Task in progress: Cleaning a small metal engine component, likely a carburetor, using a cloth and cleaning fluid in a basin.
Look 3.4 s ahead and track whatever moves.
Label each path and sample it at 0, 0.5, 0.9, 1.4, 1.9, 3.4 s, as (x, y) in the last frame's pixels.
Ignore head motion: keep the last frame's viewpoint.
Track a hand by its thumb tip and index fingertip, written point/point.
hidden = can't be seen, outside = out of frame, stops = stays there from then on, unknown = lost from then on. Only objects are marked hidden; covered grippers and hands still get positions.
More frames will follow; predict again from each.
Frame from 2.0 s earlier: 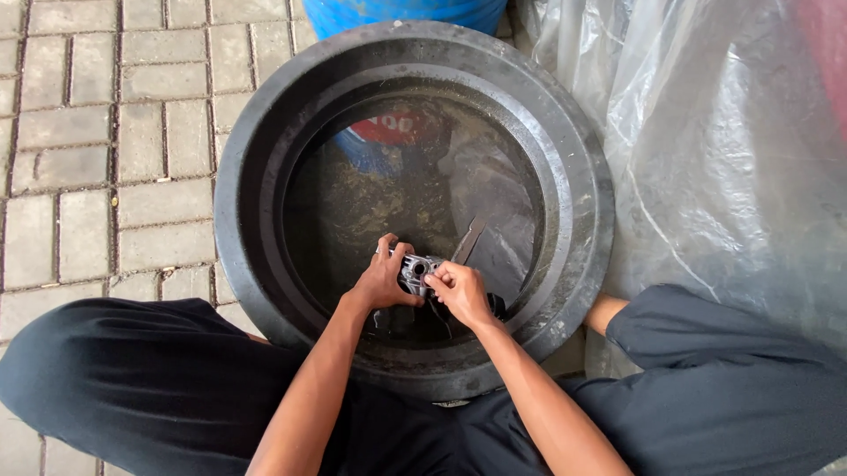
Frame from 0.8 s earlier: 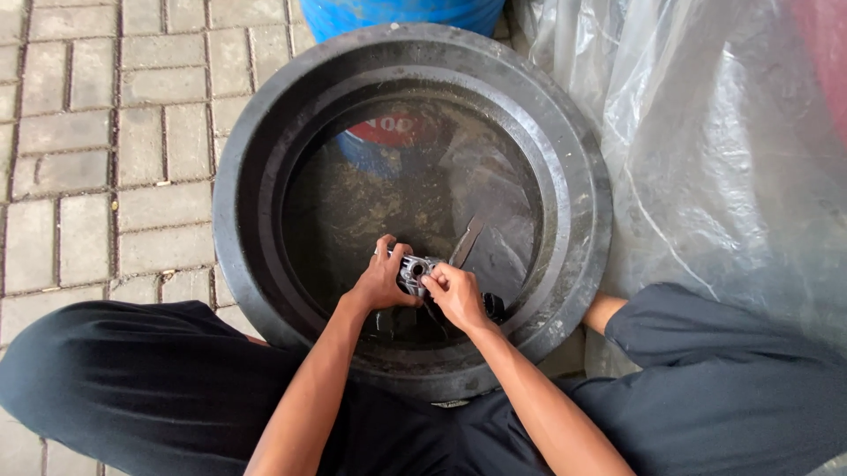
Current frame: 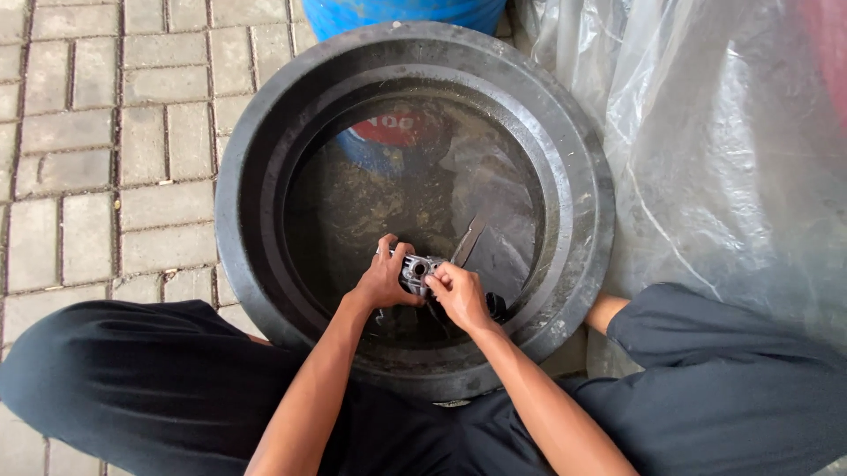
small dark scrap of scrubbing cloth: hidden hidden hidden hidden (461, 243) (433, 273)
right hand: (429, 281)/(435, 284) (424, 281)/(428, 284) (423, 280)/(429, 285) (427, 280)/(434, 284) (467, 243)/(477, 239) (434, 272)/(434, 275)

